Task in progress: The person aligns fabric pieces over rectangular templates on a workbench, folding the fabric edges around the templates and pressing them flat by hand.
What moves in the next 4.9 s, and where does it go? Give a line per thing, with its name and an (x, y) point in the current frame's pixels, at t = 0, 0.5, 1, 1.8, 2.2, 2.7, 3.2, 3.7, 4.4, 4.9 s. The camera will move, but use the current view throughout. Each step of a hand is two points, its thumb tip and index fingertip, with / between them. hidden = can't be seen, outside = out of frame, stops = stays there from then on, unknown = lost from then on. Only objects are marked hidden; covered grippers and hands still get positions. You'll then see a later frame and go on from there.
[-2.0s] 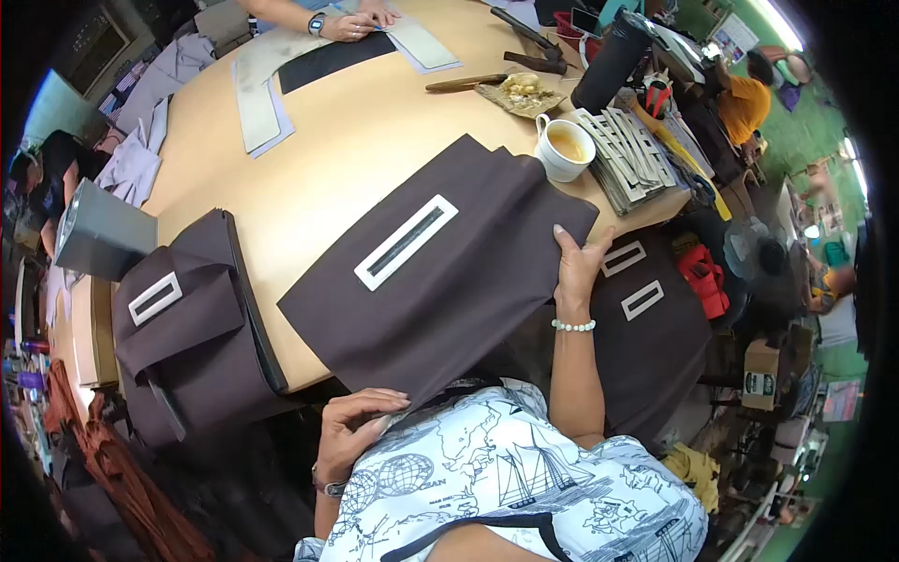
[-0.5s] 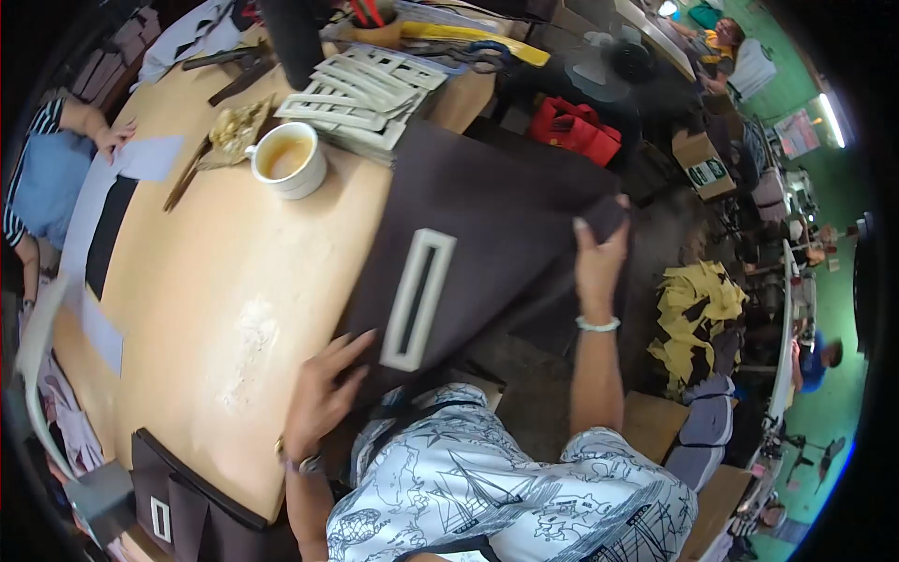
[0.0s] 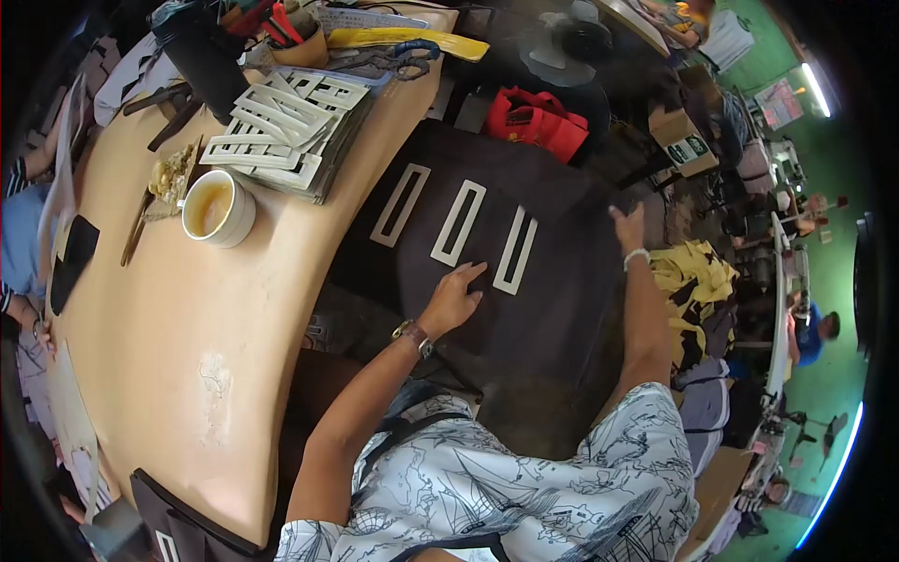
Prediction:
dark brown fabric panel with white rectangular frame: (541, 281) (529, 274) (293, 517) stops
dark brown fabric panel with white rectangular frame: (183, 537) (183, 537) (183, 537) outside (203, 558) (226, 462) (235, 419) (246, 412) (243, 415) (241, 417)
left hand: (478, 294)/(485, 264) (477, 295)/(476, 268) (212, 424)/(194, 416) outside outside outside (228, 477)/(193, 474) (222, 468)/(188, 463) unknown
right hand: (614, 208)/(643, 198) (605, 219)/(637, 212) (302, 269)/(304, 216) (177, 521)/(154, 541) (158, 533)/(126, 524) (179, 392)/(148, 349) (209, 308)/(191, 256) (201, 278)/(176, 239) (234, 217)/(224, 209) (246, 371)/(211, 369)

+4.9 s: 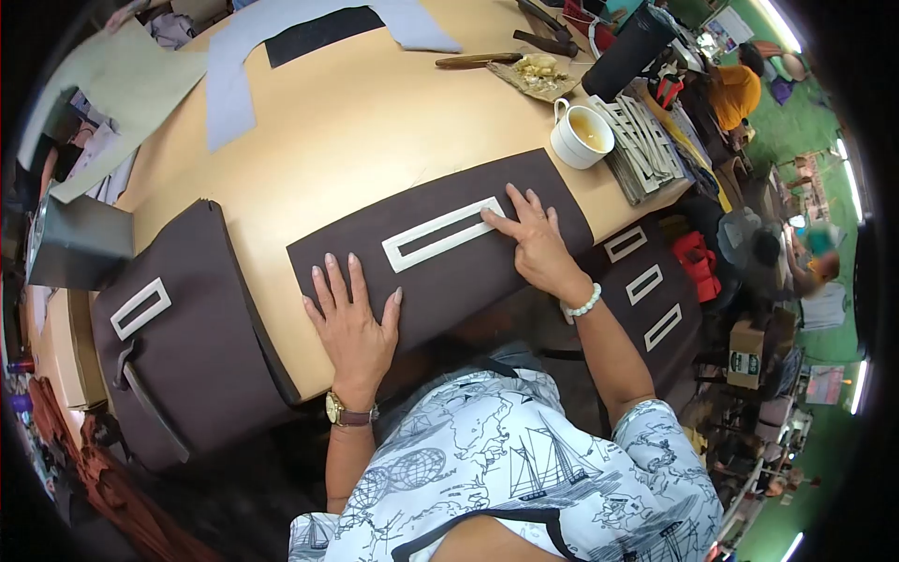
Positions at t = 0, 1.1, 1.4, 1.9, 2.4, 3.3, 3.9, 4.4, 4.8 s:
dark brown fabric panel with white rectangular frame: (442, 267) (432, 270) (429, 278) (438, 272) (454, 263) (336, 10) (412, 236) (389, 204) (383, 198)
left hand: (393, 295)/(350, 257) (342, 343)/(300, 325) (337, 348)/(300, 330) (352, 352)/(322, 335) (351, 352)/(326, 322) (117, 41)/(126, 8) (341, 373)/(328, 327) (252, 218)/(241, 193) (250, 214)/(234, 195)
right hand: (524, 242)/(489, 210) (487, 247)/(467, 203) unknown

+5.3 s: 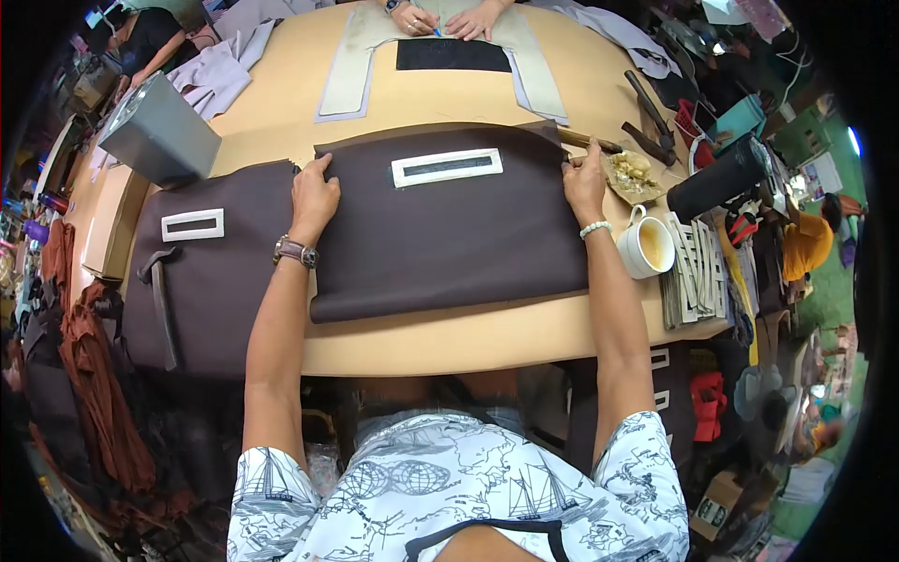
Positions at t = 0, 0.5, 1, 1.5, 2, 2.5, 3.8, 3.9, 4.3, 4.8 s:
dark brown fabric panel with white rectangular frame: (449, 225) (446, 227) (449, 226) (453, 236) (452, 238) (447, 229) (640, 410) (640, 402) stops
left hand: (331, 179)/(327, 155) (331, 173)/(327, 151) (378, 209)/(364, 167) (407, 365)/(390, 318) (353, 271)/(319, 270) (328, 190)/(326, 162) (589, 381)/(609, 357) (586, 373)/(606, 349) (571, 393)/(564, 367) (264, 327)/(256, 311)
right hand: (566, 165)/(593, 138) (556, 141)/(587, 124) (546, 140)/(585, 117) (491, 336)/(513, 293) (576, 235)/(619, 215) (550, 165)/(588, 141) (699, 372)/(722, 362) (698, 362)/(721, 353) (714, 359)/(729, 374) (412, 290)/(414, 252)

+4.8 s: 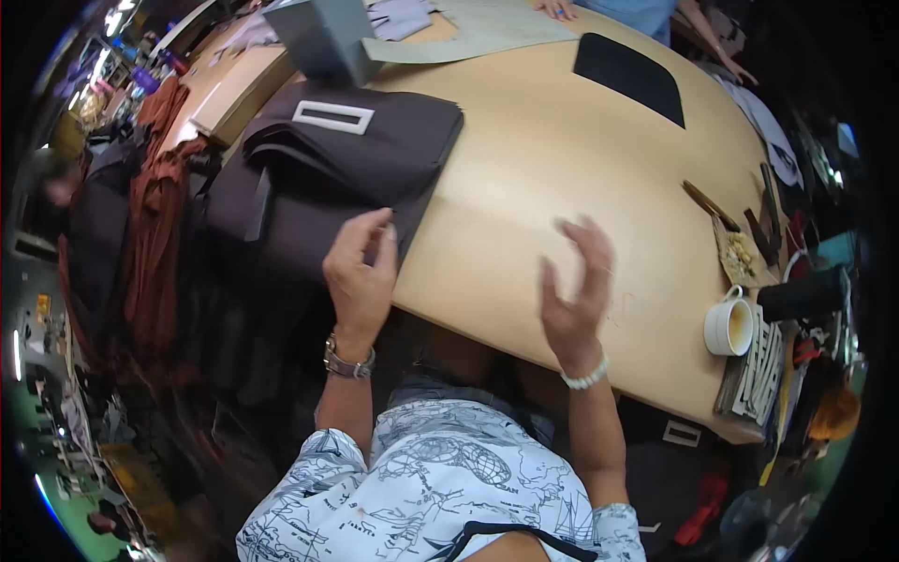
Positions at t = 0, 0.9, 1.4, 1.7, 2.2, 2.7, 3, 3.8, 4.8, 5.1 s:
dark brown fabric panel with white rectangular frame: (323, 183) (323, 183) (328, 179) (331, 190) (372, 205) (524, 291) (560, 320) (563, 323) (556, 312) (558, 312)
dark metal hammer: (261, 197) (261, 197) (261, 197) (267, 163) (256, 141) (268, 168) stops
left hand: (389, 235)/(389, 216) (431, 195)/(411, 167) (401, 166)/(399, 163) (298, 161)/(281, 141) (263, 151)/(257, 126) (494, 263)/(497, 213) (515, 340)/(519, 293) (506, 263)/(494, 211) (463, 254)/(455, 201) (458, 254)/(465, 215)
right hand: (554, 263)/(579, 227) (458, 174)/(485, 137) (412, 158)/(460, 122) (390, 151)/(462, 121) (493, 180)/(536, 161) (654, 325)/(695, 306) (683, 333)/(721, 310) (744, 351)/(753, 339) (625, 337)/(643, 305) (632, 336)/(647, 294)

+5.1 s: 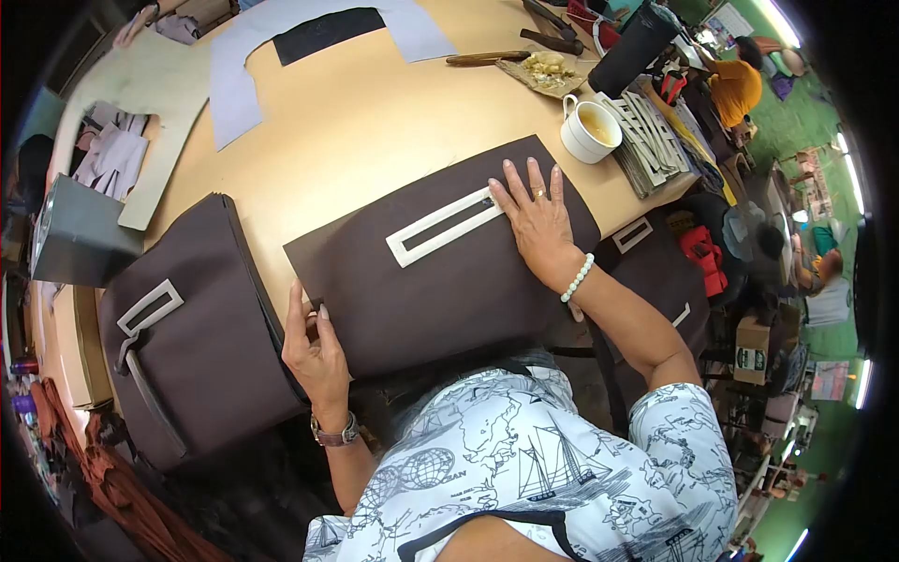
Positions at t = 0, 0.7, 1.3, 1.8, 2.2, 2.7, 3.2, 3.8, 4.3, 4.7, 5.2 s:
dark brown fabric panel with white rectangular frame: (442, 260) (435, 263) (453, 261) (461, 253) (406, 203) outside (390, 174) (403, 196) (384, 179) (379, 182) (393, 170)
left hand: (321, 311)/(294, 279) (324, 317)/(312, 290) (360, 345)/(340, 317) (349, 337)/(331, 308) (235, 159)/(229, 139) unknown

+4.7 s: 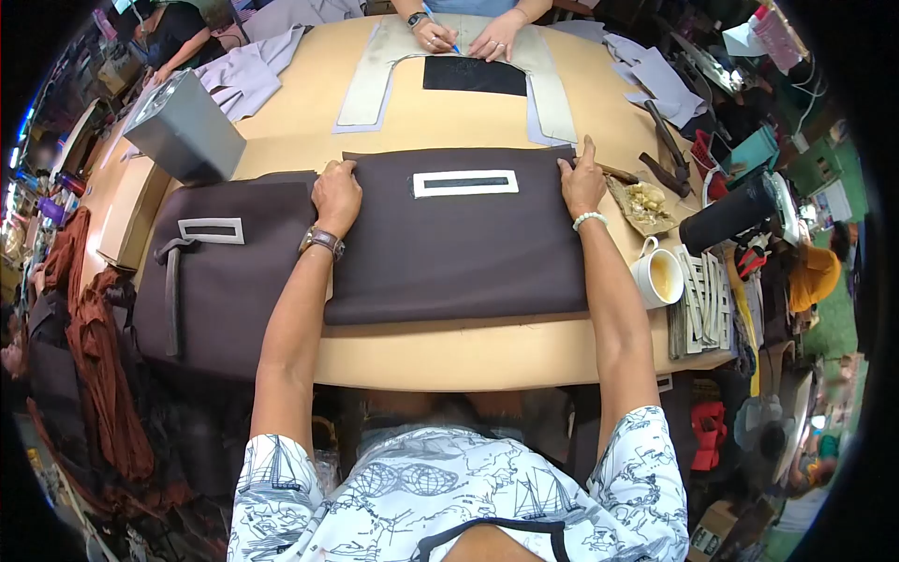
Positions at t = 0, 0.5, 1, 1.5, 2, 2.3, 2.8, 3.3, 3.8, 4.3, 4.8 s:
dark brown fabric panel with white rectangular frame: (457, 236) (470, 239) (470, 248) (476, 261) (479, 315) (473, 299) (481, 306) (513, 321) (656, 431) (634, 468) (639, 459)
left hand: (350, 174)/(352, 165) (438, 334)/(437, 288) (380, 365)/(365, 326) (338, 344)/(345, 326) (384, 432)/(387, 420) (349, 325)/(332, 302) (362, 272)/(348, 254) (355, 285)/(361, 247) (534, 418)/(561, 391) (589, 441)/(605, 418) (581, 444)/(597, 412)
right hand: (562, 161)/(590, 137) (452, 309)/(483, 256) (561, 337)/(594, 309) (596, 300)/(635, 281) (606, 324)/(656, 323) (607, 323)/(658, 318) (606, 321)/(657, 318) (616, 305)/(676, 307) (705, 448)/(729, 461) (681, 479)/(698, 489) (692, 467)/(707, 486)

